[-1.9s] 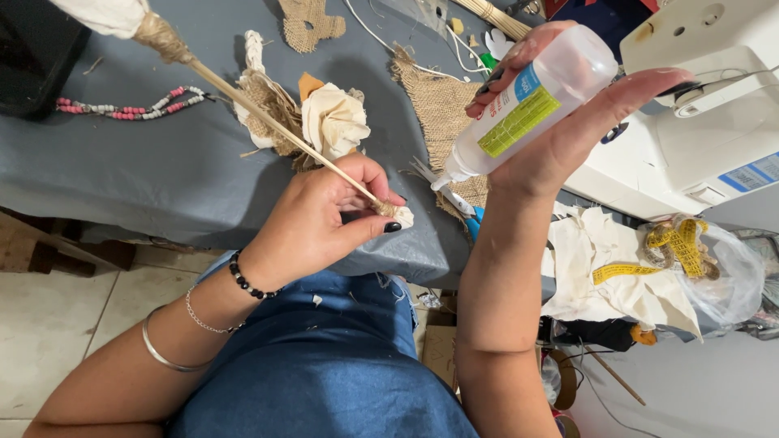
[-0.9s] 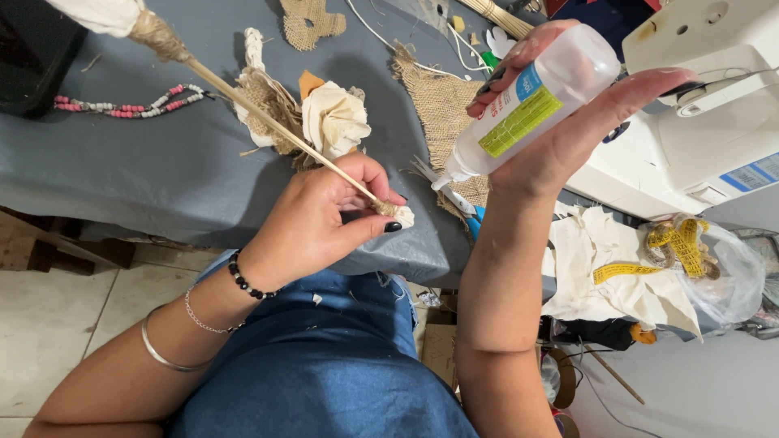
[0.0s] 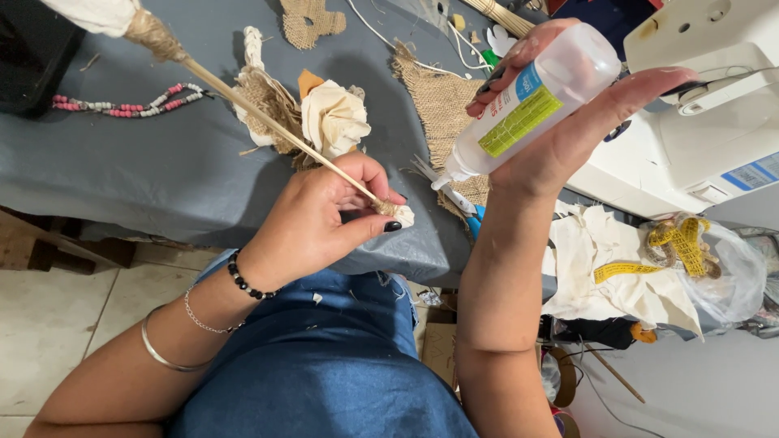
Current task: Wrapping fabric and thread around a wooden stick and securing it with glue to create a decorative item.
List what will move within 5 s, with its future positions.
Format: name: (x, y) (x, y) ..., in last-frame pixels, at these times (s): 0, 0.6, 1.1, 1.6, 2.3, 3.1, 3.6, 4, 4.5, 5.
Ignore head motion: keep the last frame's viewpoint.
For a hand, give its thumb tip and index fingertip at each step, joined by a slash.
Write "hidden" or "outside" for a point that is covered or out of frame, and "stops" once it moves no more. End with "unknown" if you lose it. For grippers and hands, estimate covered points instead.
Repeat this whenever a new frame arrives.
wooden stick with fabric and twine ends: (257, 112) (256, 112) (260, 112) (260, 112) (260, 111) (259, 112) (258, 112) (260, 117) (281, 128) (288, 132)
clear glue bottle with green and blue label: (527, 105) (527, 104) (527, 104) (526, 104) (525, 103) (526, 104) (526, 104) (518, 131) (472, 153) (488, 157)
right hand: (678, 80)/(524, 69) (674, 82)/(522, 70) (670, 81)/(522, 71) (674, 79)/(519, 68) (673, 80)/(521, 68) (674, 82)/(521, 67) (671, 82)/(517, 74) (633, 135)/(524, 86) (576, 182)/(489, 106) (591, 196)/(512, 111)

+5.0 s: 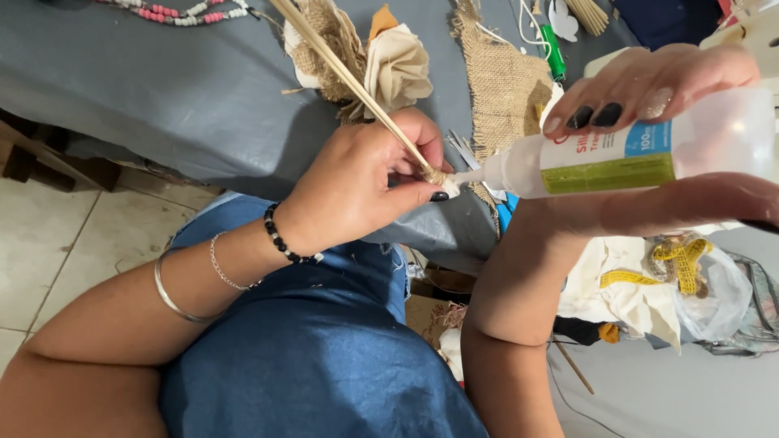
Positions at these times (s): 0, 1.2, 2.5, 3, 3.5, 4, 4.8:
wooden stick with fabric and twine ends: (346, 77) (338, 74) (322, 66) (320, 64) (293, 67) (296, 67) (307, 74)
clear glue bottle with green and blue label: (615, 153) (630, 195) (648, 168) (689, 173) (644, 138) (619, 152) (629, 189)
right hand: (762, 226)/(653, 104) outside/(680, 160) outside/(702, 112) outside/(745, 109) outside/(669, 95) (776, 217)/(654, 103) (770, 333)/(675, 140)

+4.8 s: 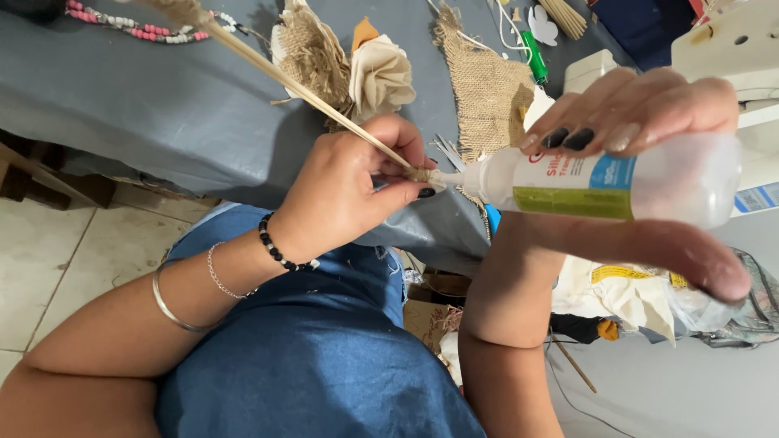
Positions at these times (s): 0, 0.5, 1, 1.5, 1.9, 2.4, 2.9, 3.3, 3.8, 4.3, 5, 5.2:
clear glue bottle with green and blue label: (590, 180) (575, 134) (580, 91) (602, 115) (574, 125) (555, 135) (547, 174) (626, 121) (577, 95) (583, 96) (589, 95) (593, 96)
right hand: (718, 305)/(630, 133) (719, 174)/(599, 91) (731, 98)/(566, 37) (745, 152)/(602, 64) (705, 171)/(583, 76) (543, 151)/(571, 82) (529, 192)/(552, 118) (687, 188)/(631, 71) (600, 123)/(575, 56) (632, 99)/(587, 44) (646, 107)/(604, 43) (660, 109)/(594, 52)

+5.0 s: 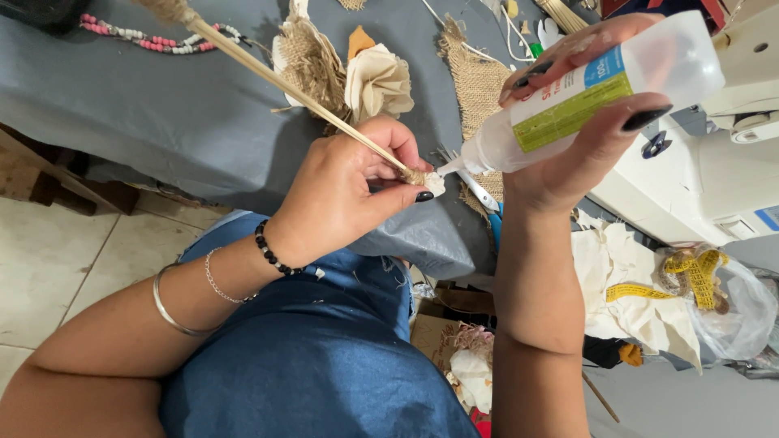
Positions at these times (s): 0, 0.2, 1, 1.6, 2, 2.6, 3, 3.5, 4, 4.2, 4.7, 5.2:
wooden stick with fabric and twine ends: (282, 84) (284, 84) (284, 84) (285, 83) (289, 83) (302, 91) (315, 85) (312, 96) (316, 90) (291, 85) (298, 93) (298, 93)
clear glue bottle with green and blue label: (582, 99) (584, 98) (584, 101) (582, 99) (672, 124) (602, 153) (719, 158) (718, 221) (664, 174) (641, 154) (546, 115) (569, 106)
right hand: (640, 109)/(598, 46) (651, 110)/(586, 55) (654, 113)/(593, 57) (652, 114)/(587, 55) outside/(725, 74) (628, 217)/(612, 116) (694, 160)/(685, 53) (716, 130)/(747, 39) unknown

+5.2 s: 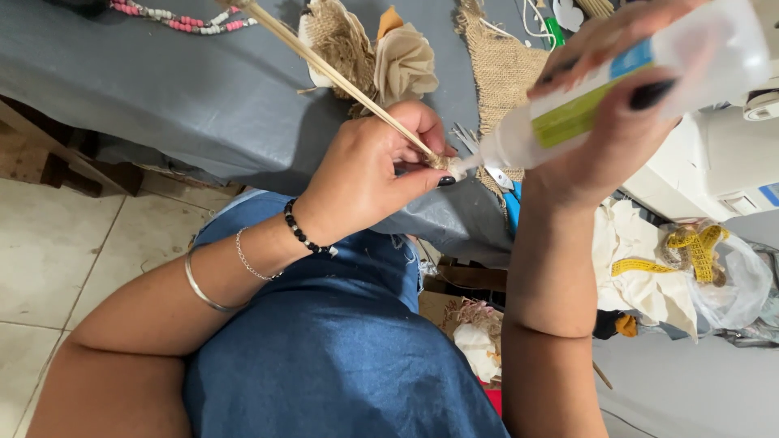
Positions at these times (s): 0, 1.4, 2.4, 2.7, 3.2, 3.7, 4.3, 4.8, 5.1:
clear glue bottle with green and blue label: (611, 90) (621, 80) (618, 79) (618, 78) (618, 78) (620, 75) (541, 48) (620, 56) (695, 193)
right hand: (645, 75)/(621, 54) (671, 40)/(635, 35) (667, 38)/(626, 39) (665, 32)/(622, 41) (673, 33)/(641, 28) (663, 23)/(631, 28) outside (715, 35)/outside (743, 199)/(742, 139)

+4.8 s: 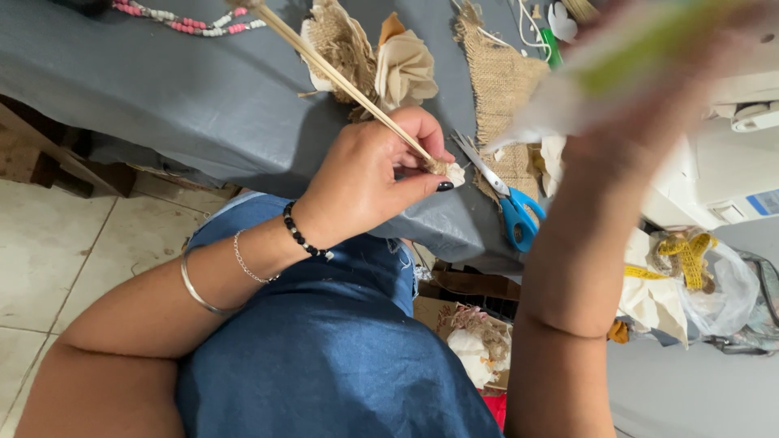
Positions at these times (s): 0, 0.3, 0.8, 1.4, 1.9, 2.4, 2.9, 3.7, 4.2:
clear glue bottle with green and blue label: (615, 67) (686, 200) (657, 176) (657, 154) (598, 113) (585, 110) (569, 120) (605, 157) (612, 159)
right hand: (706, 48)/(640, 13) (733, 206)/(731, 148) (749, 198)/(761, 127) (699, 172)/(710, 113) (646, 93)/(617, 61) (629, 63)/(615, 56) (574, 116)/(582, 74) (668, 166)/(678, 109) (692, 189)/(633, 115)

